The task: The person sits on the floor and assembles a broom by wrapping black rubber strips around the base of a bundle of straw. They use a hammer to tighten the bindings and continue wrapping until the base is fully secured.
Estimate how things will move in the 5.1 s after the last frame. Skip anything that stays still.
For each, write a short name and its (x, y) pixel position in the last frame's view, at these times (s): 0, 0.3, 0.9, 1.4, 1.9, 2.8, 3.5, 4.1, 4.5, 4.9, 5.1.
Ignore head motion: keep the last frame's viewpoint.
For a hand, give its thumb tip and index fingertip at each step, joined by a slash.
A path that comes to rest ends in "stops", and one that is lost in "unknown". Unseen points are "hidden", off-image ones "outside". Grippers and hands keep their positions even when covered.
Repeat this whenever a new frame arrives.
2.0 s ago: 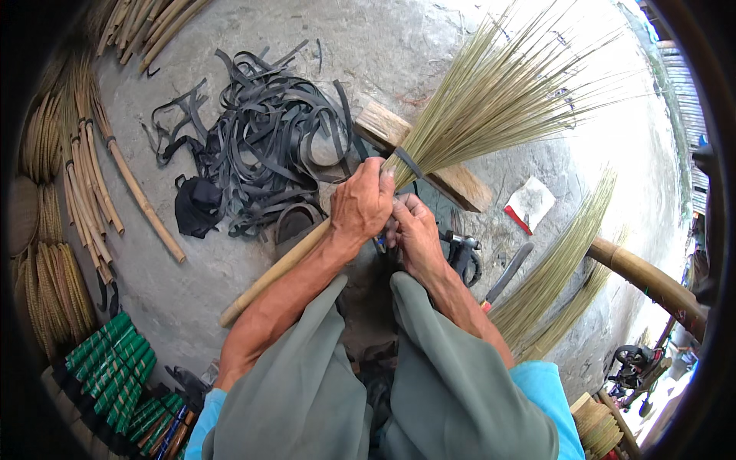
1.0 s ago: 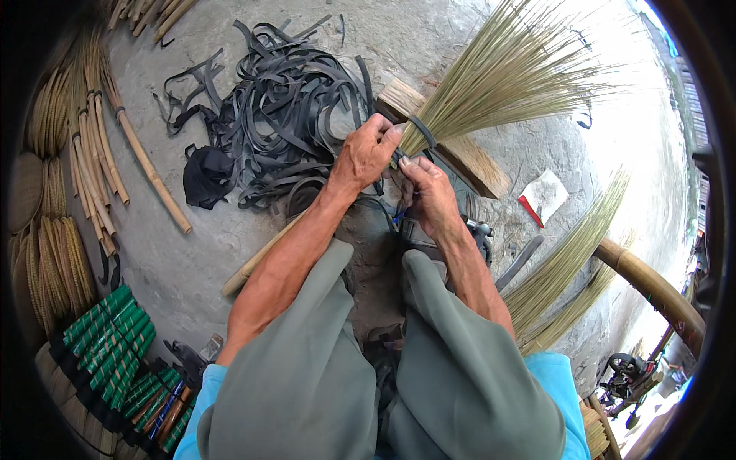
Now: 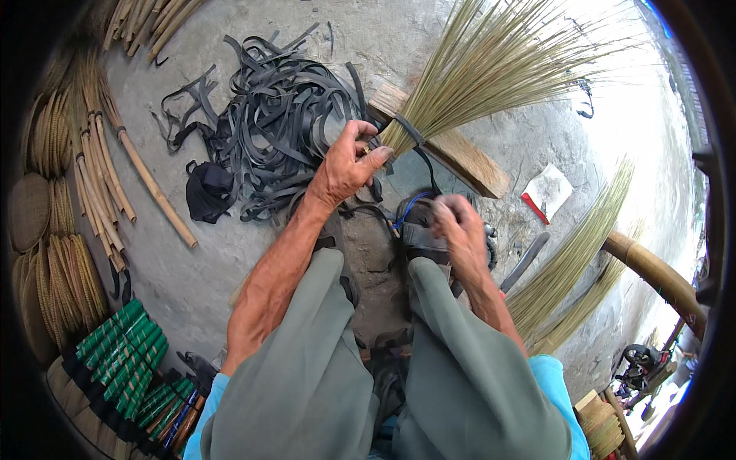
straw broom with bamboo handle: (405, 133) (404, 137) (414, 143) (420, 142) (422, 140) (420, 143) (427, 138) (426, 145) stops
black-handled hammer: (490, 239) (490, 239) (490, 239) (490, 239) (490, 239) (490, 239) (490, 239) (481, 247) (479, 249) (498, 248) (471, 217)
left hand: (387, 152)/(376, 137) (389, 156)/(378, 138) (398, 158)/(386, 143) (401, 156)/(389, 142) (403, 154)/(389, 142) (406, 163)/(395, 142) (407, 176)/(408, 164) (409, 176)/(408, 164) stops
right hand: (439, 205)/(434, 206) (547, 223)/(548, 221) (543, 197)/(547, 193) (543, 190)/(544, 191) (422, 176)/(426, 168) (418, 172)/(430, 162) (417, 171)/(419, 157) (435, 203)/(450, 185) (465, 272)/(486, 256) (485, 265)/(494, 256) (461, 240)/(470, 223)

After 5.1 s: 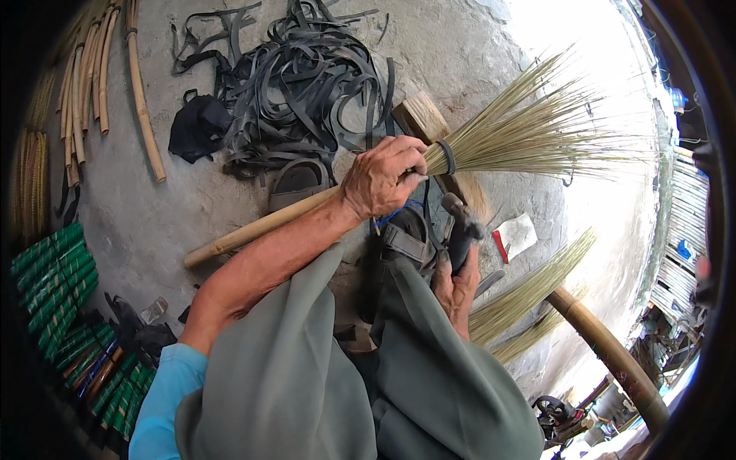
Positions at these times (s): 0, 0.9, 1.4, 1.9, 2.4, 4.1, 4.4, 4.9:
straw broom with bamboo handle: (439, 159) (438, 155) (434, 153) (434, 152) (435, 151) (426, 152) (428, 149) (435, 153)
black-handled hammer: (460, 236) (450, 202) (482, 224) (473, 220) (430, 184) (440, 255) stops
machete with red handle: (490, 282) (490, 282) (490, 282) (490, 282) (490, 282) (472, 294) (472, 295) (558, 237)
left hand: (417, 177)/(418, 167) (418, 178)/(418, 157) (420, 179)/(410, 141) (419, 180)/(408, 142) (419, 178)/(407, 141) (391, 183)/(387, 156) (393, 177)/(391, 150) (393, 182)/(399, 149)
right hand: (441, 254)/(451, 241) (437, 227)/(451, 217) (452, 231)/(459, 220) (447, 219)/(459, 209) (429, 218)/(441, 207) (443, 310)/(456, 310) (440, 318)/(452, 316) (469, 270)/(472, 258)

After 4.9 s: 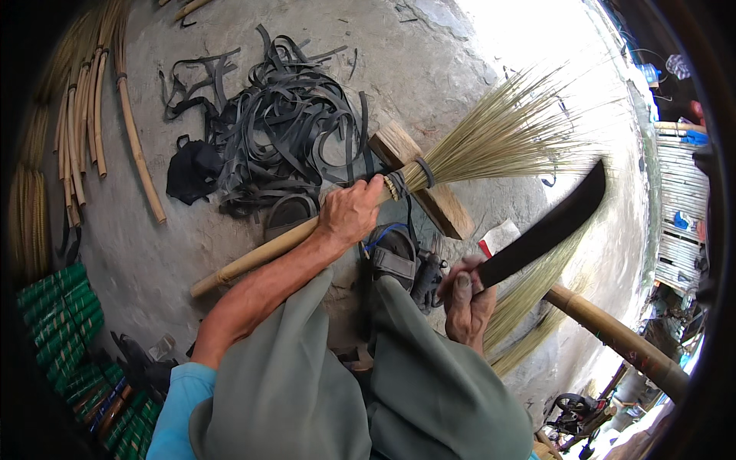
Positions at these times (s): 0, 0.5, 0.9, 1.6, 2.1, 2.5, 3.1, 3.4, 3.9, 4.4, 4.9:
straw broom with bamboo handle: (414, 176) (408, 171) (410, 174) (399, 157) (383, 148) (363, 150) stops
machete with red handle: (538, 236) (422, 204) (375, 241) (376, 240) (382, 222) (418, 240) (440, 270) (451, 285) stops
crumpled black cloth: (193, 170) (193, 170) (193, 170) (193, 170) (193, 170) (193, 170) (193, 170) (191, 168) (168, 176) (172, 177) (191, 171)
left hand: (376, 208)/(379, 176) (374, 201)/(374, 172) (332, 226)/(332, 203) (336, 219)/(323, 204) (326, 213)/(310, 204) (310, 214)/(299, 196) (238, 187)/(223, 181) (212, 169)/(200, 166) (109, 182)/(110, 178) (121, 191)/(120, 183) (224, 110)/(222, 107)
right hand: (456, 280)/(458, 268) (422, 253)/(428, 245) (409, 284)/(413, 272) (404, 282)/(405, 267) (405, 267)/(408, 253) (434, 286)/(438, 277) (449, 310)/(453, 306) (450, 303)/(454, 298) (449, 294)/(451, 286) (417, 281)/(417, 267) (400, 284)/(401, 267)

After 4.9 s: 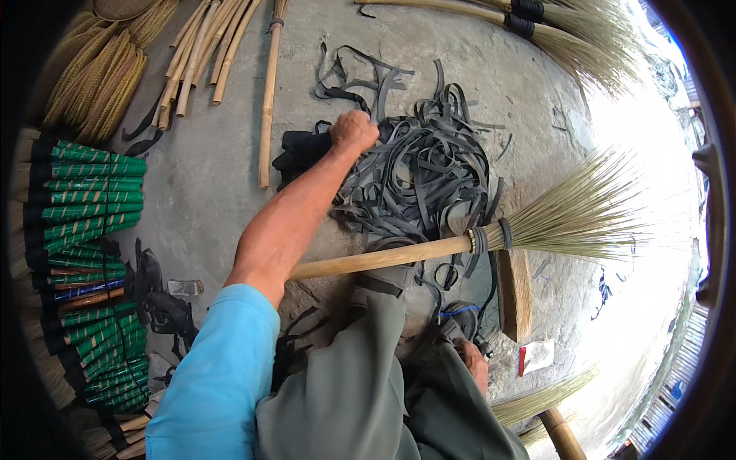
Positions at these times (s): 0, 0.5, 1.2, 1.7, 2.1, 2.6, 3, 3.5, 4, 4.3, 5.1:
black fabric strip: (354, 101) (360, 89) (473, 222) (450, 279) (457, 293) (472, 300) (474, 275) (477, 281) (487, 302) (481, 303) (477, 306)
left hand: (374, 121)/(371, 115) (333, 109)/(333, 98) (478, 185)/(478, 173) (429, 298)/(432, 296) (423, 305)/(424, 299) (470, 266)/(460, 270) (468, 248)/(465, 256) (478, 272)/(475, 279) (485, 296)/(491, 276) (478, 299)/(475, 291) (483, 295)/(483, 296)
right hand: (452, 355)/(458, 342) (460, 334)/(462, 323) (459, 352)/(450, 351) (468, 334)/(470, 321) (466, 281)/(452, 284) (487, 292)/(475, 296) (470, 295)/(486, 282) (458, 288)/(475, 278) (489, 301)/(487, 301) (485, 304)/(484, 303) (480, 306)/(470, 305)

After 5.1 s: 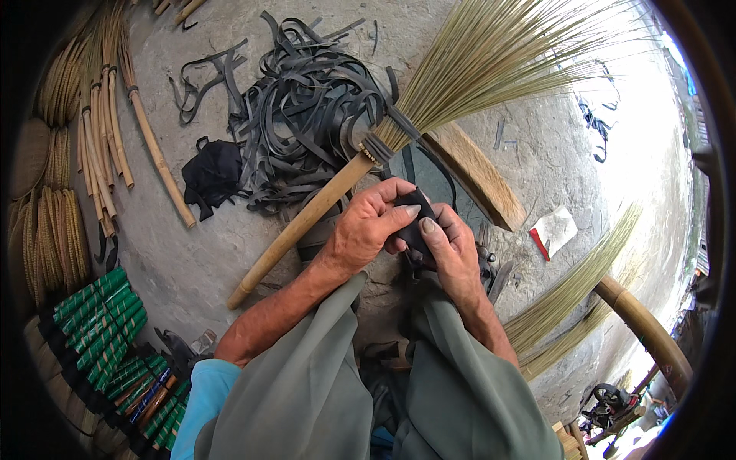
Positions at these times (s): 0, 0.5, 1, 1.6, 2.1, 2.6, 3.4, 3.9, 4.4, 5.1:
straw broom with bamboo handle: (391, 133) (391, 133) (391, 133) (424, 175) (432, 169) (431, 171) (430, 171) (427, 162) stops
black fabric strip: (414, 223) (413, 221) (429, 225) (442, 233) (435, 200) (436, 208) (431, 208) (431, 195) stops
left hand: (413, 206)/(419, 207) (415, 206)/(416, 201) (383, 143)/(368, 119) (430, 198)/(414, 152) (431, 189)/(424, 150) (427, 174)/(423, 152) (441, 181)/(426, 150) (432, 167)/(423, 143) (436, 163)/(424, 140) (436, 168)/(430, 140)
right hand: (422, 220)/(417, 222) (419, 219)/(416, 222) (439, 206)/(434, 209) (451, 217)/(442, 214) (452, 184)/(447, 183) (447, 186)/(446, 194) (449, 186)/(445, 195) (450, 178)/(444, 185) (551, 244)/(553, 244) (544, 242)/(546, 243)

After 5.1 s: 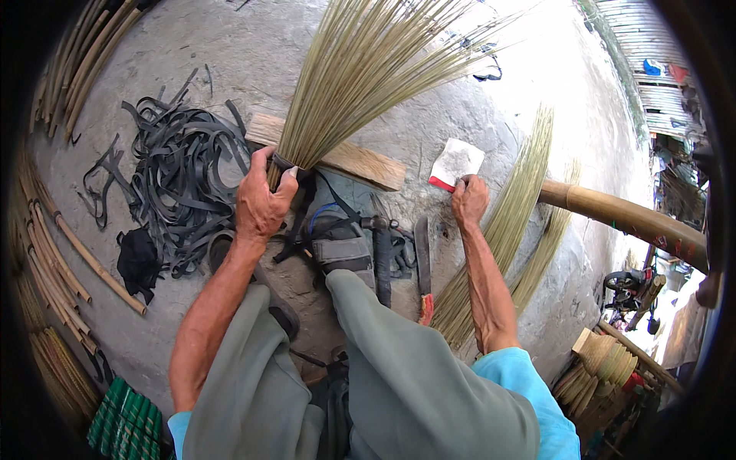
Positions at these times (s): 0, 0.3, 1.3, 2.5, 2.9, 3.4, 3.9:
black fabric strip: (304, 195) (305, 195) (303, 196) (325, 190) (312, 194) (307, 197) (300, 197)
left hand: (290, 171)/(277, 149) (292, 172)/(276, 149) (294, 172)/(275, 147) (302, 172)/(277, 145) (301, 172)/(278, 145) (299, 171)/(278, 146) (296, 175)/(291, 162)
right hand: (460, 181)/(463, 181) (455, 171)/(457, 170) (449, 166)/(452, 163) (337, 165)/(344, 169) (308, 163)/(317, 165) (305, 163)/(315, 160) (298, 175)/(304, 169)

